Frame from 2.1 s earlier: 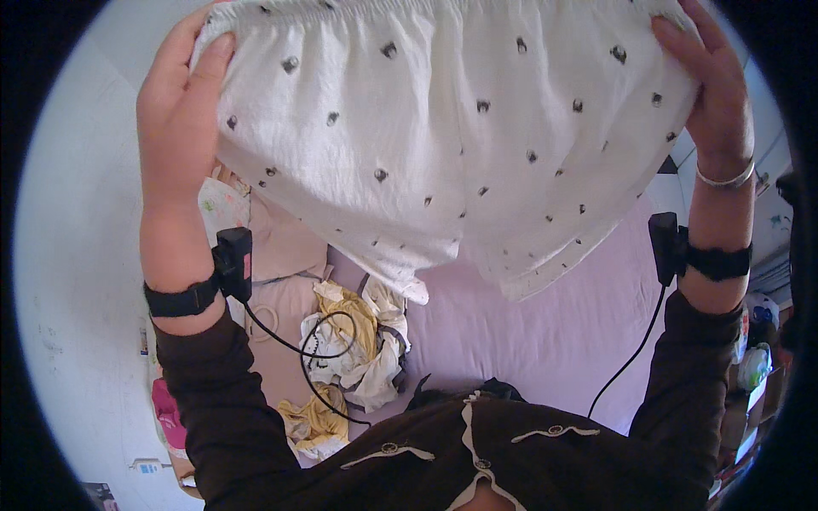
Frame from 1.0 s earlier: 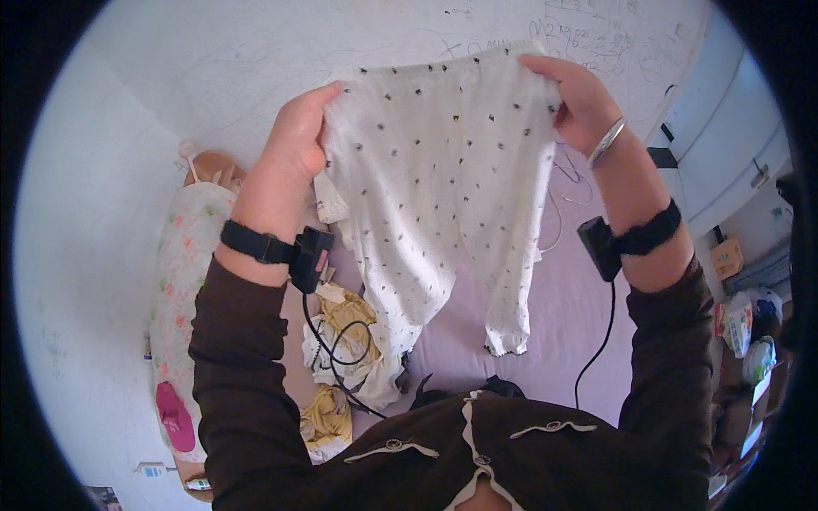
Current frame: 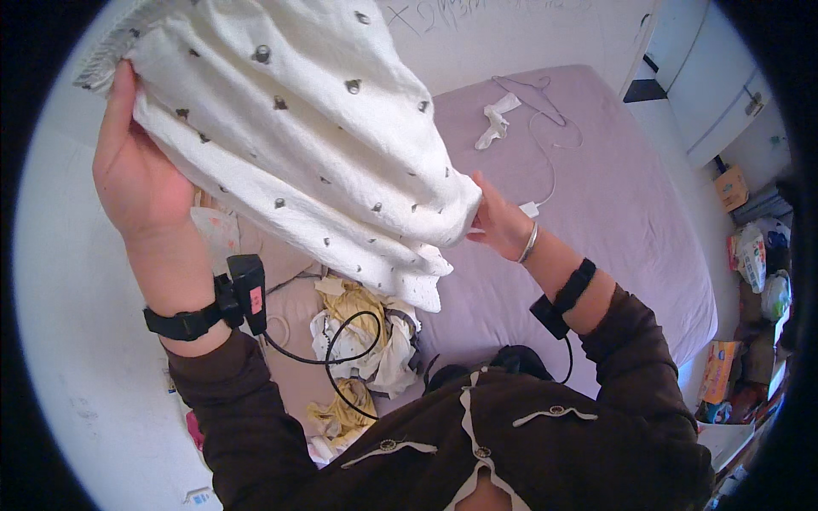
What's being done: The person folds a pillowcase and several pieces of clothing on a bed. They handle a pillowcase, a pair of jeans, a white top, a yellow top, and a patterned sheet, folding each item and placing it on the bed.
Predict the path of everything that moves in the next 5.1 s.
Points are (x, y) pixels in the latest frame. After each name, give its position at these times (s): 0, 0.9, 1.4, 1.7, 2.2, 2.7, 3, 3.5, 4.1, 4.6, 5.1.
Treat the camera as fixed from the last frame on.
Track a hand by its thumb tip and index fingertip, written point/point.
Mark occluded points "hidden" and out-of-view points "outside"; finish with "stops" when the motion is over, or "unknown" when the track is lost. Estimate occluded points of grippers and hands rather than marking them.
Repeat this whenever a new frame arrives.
white patterned pajama pants: (300, 147) (309, 195) (305, 144) (409, 258) (465, 307) (462, 282) (462, 290) (466, 301) (474, 296) stops
left hand: (115, 80)/(143, 49) (146, 152)/(160, 137) (77, 213)/(81, 185) (277, 341)/(270, 317) (395, 391)/(402, 382) (364, 317)/(362, 302) (375, 334)/(380, 319) (396, 349)/(385, 342) (404, 346)/(394, 340) (404, 348)/(391, 344) (402, 341)/(391, 337)
right hand: (476, 173)/(444, 197) (441, 152)/(425, 158) (502, 41)/(475, 30) (521, 236)/(511, 228) (529, 335)/(533, 331) (530, 301)/(532, 299) (527, 316)/(528, 311) (517, 301)/(521, 290) (488, 294)/(498, 271) stops

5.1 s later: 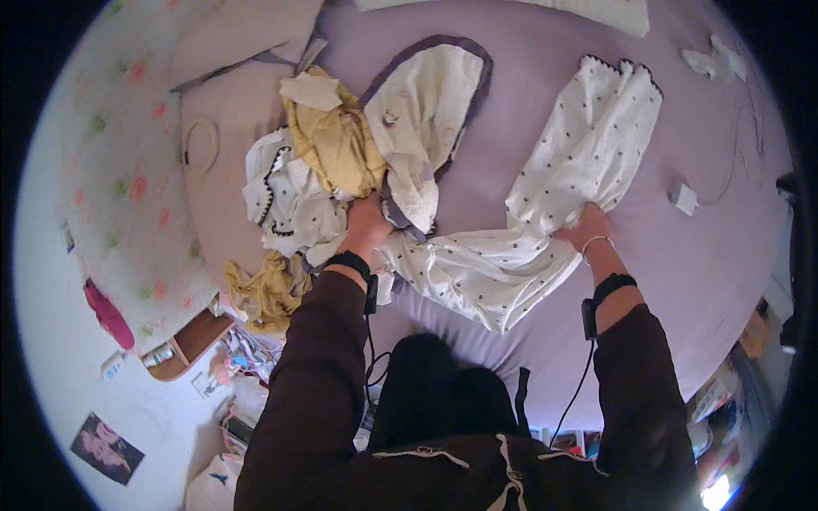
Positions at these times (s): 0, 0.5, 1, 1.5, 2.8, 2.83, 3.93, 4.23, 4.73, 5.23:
bunch of yellow and white clothes: (343, 153) (343, 153) (348, 152) (345, 143) (384, 288) (386, 290) (388, 278) stops
left hand: (396, 217)/(383, 199) (401, 214)/(387, 190) (399, 207)/(386, 189) (405, 203)/(389, 180) (367, 329)/(367, 315) (375, 338)/(375, 324) (429, 348)/(433, 328) (462, 359)/(467, 346) (466, 370)/(470, 358) (462, 387)/(465, 376)
right hand: (555, 235)/(582, 209) (558, 233)/(584, 204) (558, 258)/(581, 241) (517, 327)/(550, 309) (537, 310)/(549, 298) (531, 315)/(541, 305) (480, 428)/(481, 427) (461, 431)/(461, 429) (439, 426)/(437, 422) (426, 430)/(424, 429)

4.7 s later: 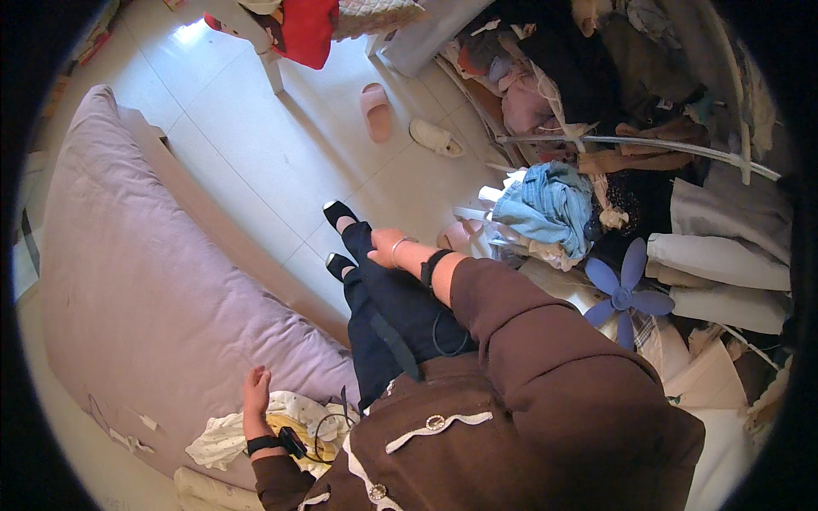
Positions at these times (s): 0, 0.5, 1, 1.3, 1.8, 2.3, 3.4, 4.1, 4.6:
blue jeans: (547, 207) (547, 207) (547, 207) (547, 207) (547, 207) (547, 207) (553, 210) (497, 180) (361, 193)
small black device: hidden hidden (589, 227) (589, 227) (593, 225) (617, 201) hidden hidden hidden
white top with red embroidery: hidden hidden (495, 191) (495, 191) (495, 191) (495, 191) (495, 191) (495, 191) (523, 217)
left hand: (267, 373)/(264, 367) (275, 364)/(273, 357) (306, 271)/(303, 264) (315, 250)/(311, 245) (351, 218)/(346, 215) (415, 204)/(410, 196) (522, 193)/(485, 186) (495, 166)/(489, 185) (396, 176)/(389, 192)
right hand: (370, 255)/(377, 247) (414, 224)/(427, 210) (562, 225)/(547, 256) (563, 222)/(537, 239) (584, 222)/(592, 235) (620, 202)/(617, 204) (569, 228)/(571, 241) (541, 232)/(531, 227) (560, 240)/(544, 246)

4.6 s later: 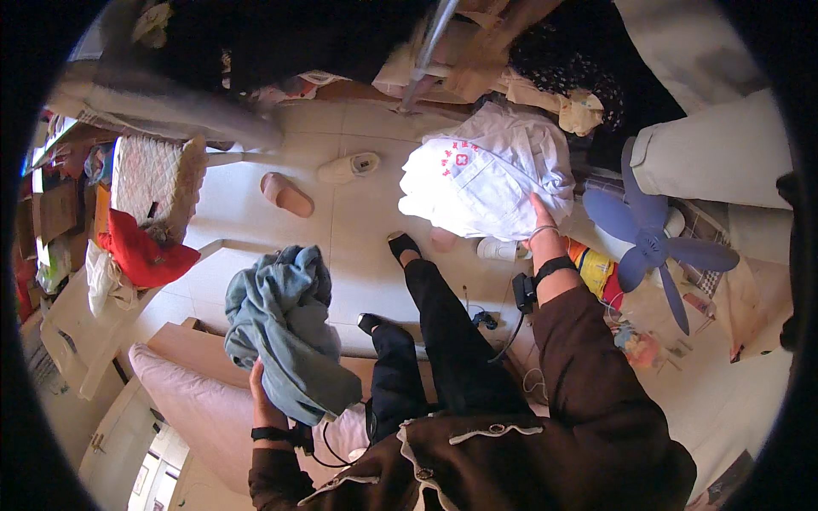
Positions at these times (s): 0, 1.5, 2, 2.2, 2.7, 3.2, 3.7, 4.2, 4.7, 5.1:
bunch of yellow and white clothes: (377, 457) (377, 457) (377, 457) (377, 457) (377, 457) (377, 457) (377, 457) (405, 423) (395, 423) (391, 425)
blue jeans: (288, 330) (282, 369) (291, 370) (294, 375) (302, 384) (302, 382) (284, 393) stops
white top with red embroidery: (486, 176) (150, 193) (238, 172) (238, 172) (238, 172) (238, 172) (238, 172) (238, 172) (238, 172) hidden
white plastic stool: hidden hidden (378, 328) (378, 328) (405, 276) (333, 316) (303, 267) (326, 262) (302, 323) (302, 323)
small plain white garment: (335, 428) hidden hidden hidden hidden hidden (309, 355) (301, 366) stops
left hand: (253, 365)/(275, 352) (275, 412)/(282, 392) (279, 415)/(291, 396) (280, 419)/(289, 400) (281, 420)/(294, 405) (287, 412)/(295, 398) (289, 418)/(293, 412) (372, 388)/(353, 391) (365, 386)/(350, 387) (364, 383)/(349, 385)
right hand: (532, 190)/(527, 200) (110, 260)/(115, 226) (393, 197)/(406, 205) (488, 225)/(504, 220) (479, 193)/(494, 194) (430, 229)/(451, 222) (353, 237)/(359, 223) (345, 245)/(350, 231) (284, 342)/(267, 339) (285, 325)/(274, 330)

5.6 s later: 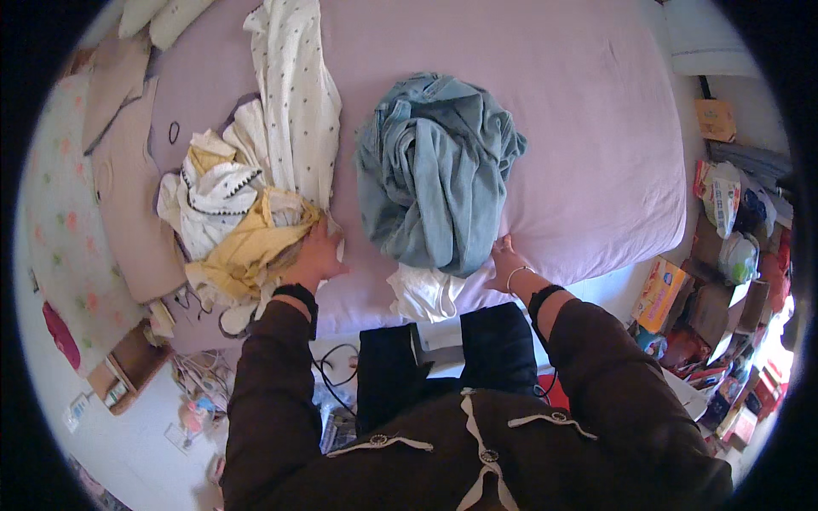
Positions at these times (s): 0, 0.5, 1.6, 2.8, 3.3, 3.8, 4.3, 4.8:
blue jeans: (435, 172) (435, 172) (441, 161) (466, 310) (439, 328) (455, 329) outside outside
left hand: (344, 271)/(341, 233) (352, 269)/(340, 231) (430, 238)/(396, 203) (365, 398)/(357, 379) (388, 405)/(381, 359) (428, 412)/(417, 396) unknown
right hand: (485, 289)/(488, 242) (496, 291)/(491, 247) (483, 273)/(486, 244) (579, 380)/(587, 369) (515, 396)/(504, 338) (516, 335)/(517, 309) unknown

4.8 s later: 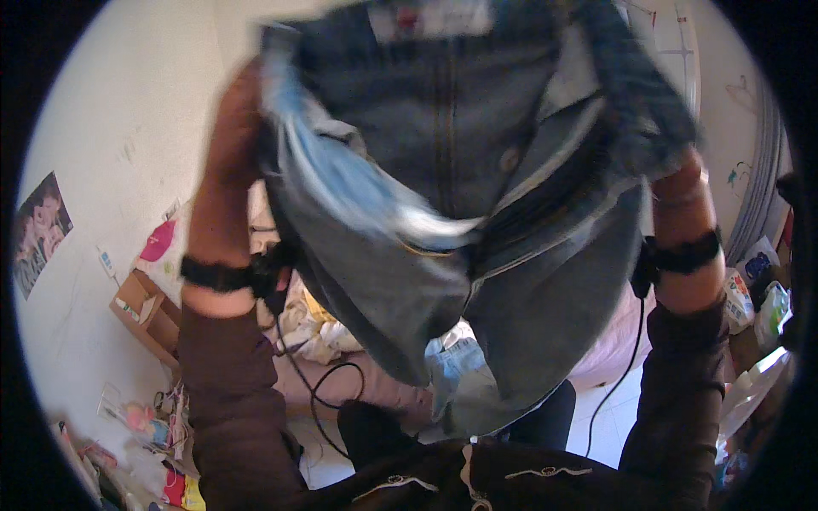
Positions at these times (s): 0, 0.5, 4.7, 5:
blue jeans: (460, 217) (455, 249) (420, 220) (458, 216)
left hand: (314, 95)/(327, 96) (322, 150)/(335, 145) unknown
right hand: (546, 56)/(539, 59) (544, 108)/(526, 122) (545, 48)/(507, 56) (616, 90)/(575, 71)

